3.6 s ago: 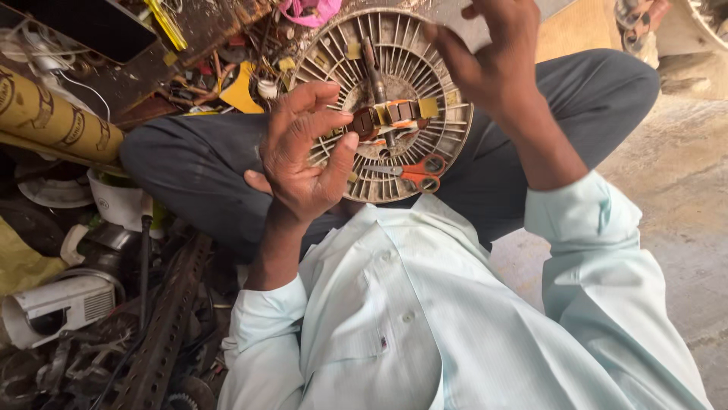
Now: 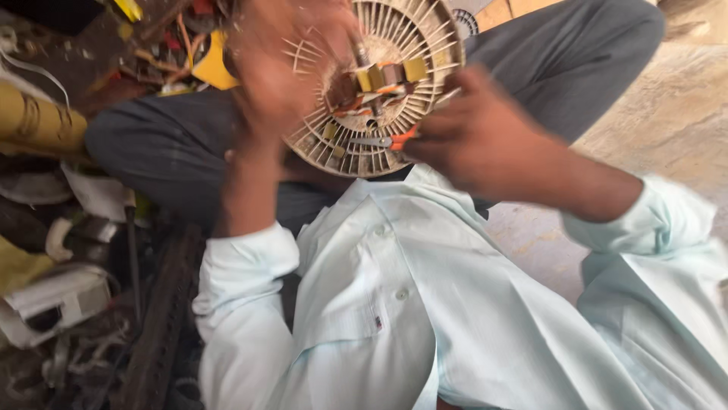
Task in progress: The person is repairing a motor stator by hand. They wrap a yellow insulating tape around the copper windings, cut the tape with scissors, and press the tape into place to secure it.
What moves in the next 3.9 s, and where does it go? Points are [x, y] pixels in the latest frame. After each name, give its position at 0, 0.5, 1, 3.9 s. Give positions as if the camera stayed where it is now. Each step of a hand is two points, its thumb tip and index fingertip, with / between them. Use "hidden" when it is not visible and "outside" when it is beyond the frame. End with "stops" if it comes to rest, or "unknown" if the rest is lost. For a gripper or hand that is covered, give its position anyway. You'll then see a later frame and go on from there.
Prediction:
motor stator with copper windings and yellow tape: [375, 81] [362, 87] [381, 78] [381, 78]
left hand: [382, 66]/[365, 28] [367, 47]/[370, 38] [380, 78]/[380, 63] [369, 26]/[380, 16]
right hand: [420, 116]/[417, 107] [408, 78]/[408, 75] unknown

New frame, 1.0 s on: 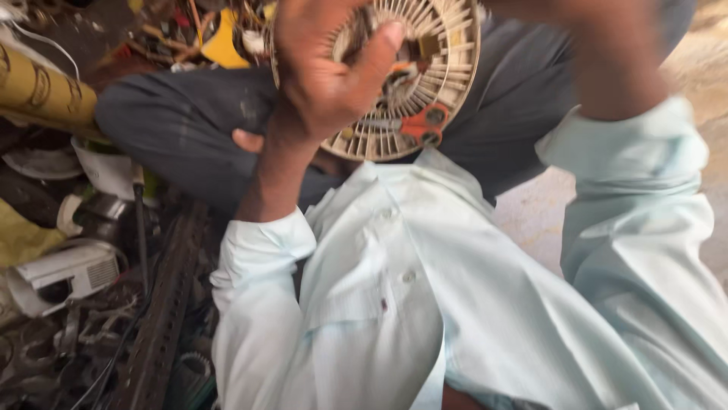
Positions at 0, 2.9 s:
left hand: [386, 66]/[386, 50] [378, 11]/[389, 1]

